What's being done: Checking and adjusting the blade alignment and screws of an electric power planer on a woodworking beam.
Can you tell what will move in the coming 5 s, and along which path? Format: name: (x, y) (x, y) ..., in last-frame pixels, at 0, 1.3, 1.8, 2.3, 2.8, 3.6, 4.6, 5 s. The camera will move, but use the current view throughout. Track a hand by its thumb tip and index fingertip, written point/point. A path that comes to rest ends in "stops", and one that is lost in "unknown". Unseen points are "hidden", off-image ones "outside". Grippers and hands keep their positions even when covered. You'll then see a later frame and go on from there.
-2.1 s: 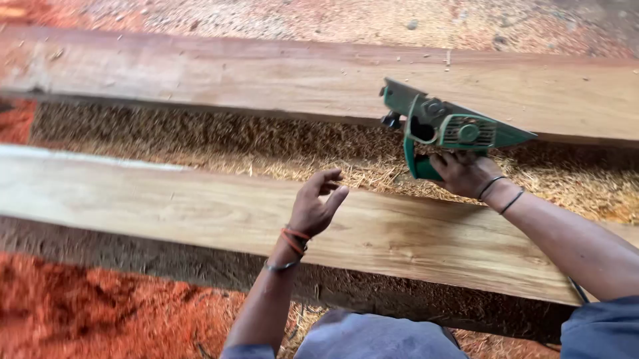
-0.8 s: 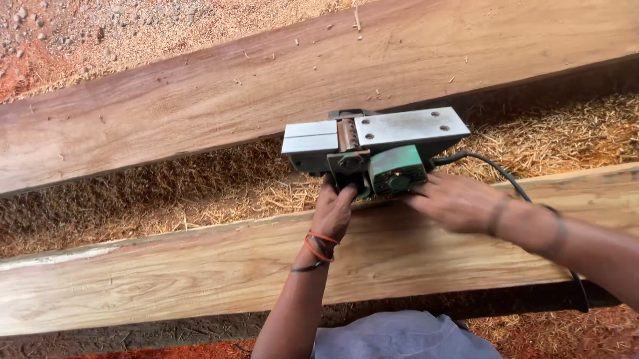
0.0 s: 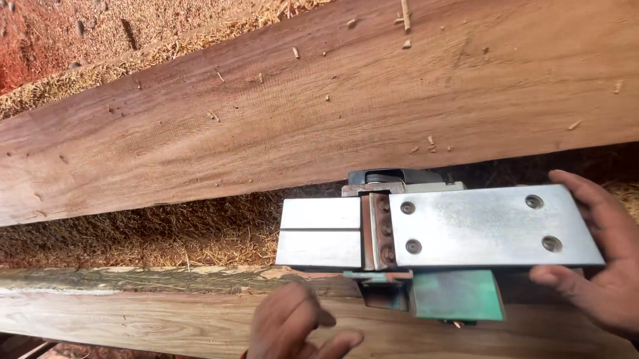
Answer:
green electric power planer: (429, 237) (428, 219) (433, 237) (429, 241) (427, 240) (430, 246) stops
left hand: (361, 333)/(330, 324) (394, 266)/(391, 239) (385, 262)/(384, 249) (374, 266)/(376, 259) (370, 255)/(376, 245) (384, 291)/(367, 255) (390, 292)/(379, 254) (388, 275)/(397, 260)

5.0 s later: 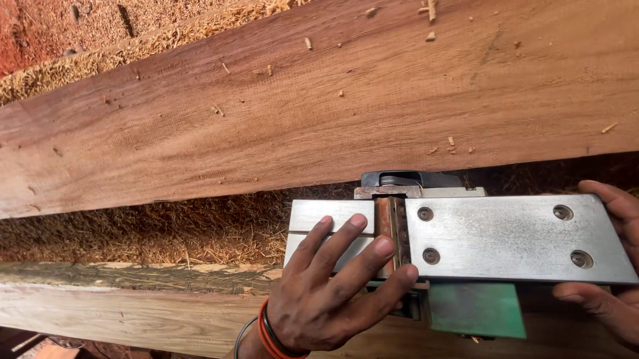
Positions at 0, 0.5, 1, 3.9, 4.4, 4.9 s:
green electric power planer: (447, 245) (447, 243) (446, 242) hidden hidden (448, 115)
left hand: (401, 278)/(414, 266) (395, 294)/(403, 260) (393, 288)/(399, 258) outside outside outside

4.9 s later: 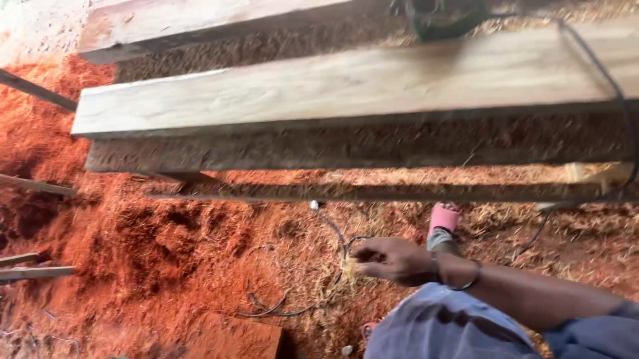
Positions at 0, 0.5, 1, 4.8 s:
green electric power planer: (444, 14) (444, 14) (444, 14) (492, 8)
metal try square: outside (619, 149) outside hidden
left hand: (243, 344)/(234, 324) (557, 207)/(568, 170) outside outside
right hand: (366, 268)/(355, 255) outside/(631, 77) outside outside

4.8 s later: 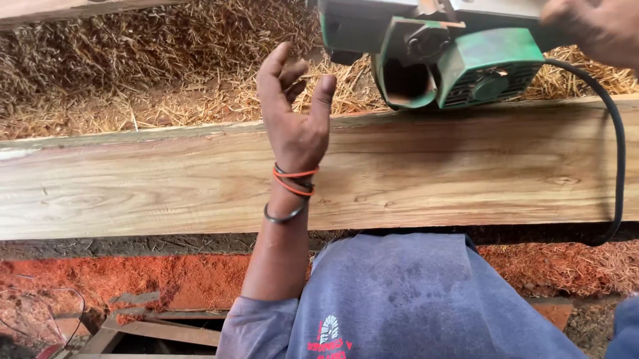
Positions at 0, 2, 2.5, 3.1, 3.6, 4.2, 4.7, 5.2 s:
green electric power planer: (449, 48) (451, 45) (459, 45) (467, 33) (449, 29) (444, 31) (444, 26) (440, 26)
left hand: (331, 79)/(287, 46) (321, 20)/(361, 46) (331, 22)/(362, 34) (373, 53)/(379, 20) (361, 49)/(366, 17) (360, 51)/(359, 20) (356, 53)/(360, 14) (356, 53)/(349, 18)

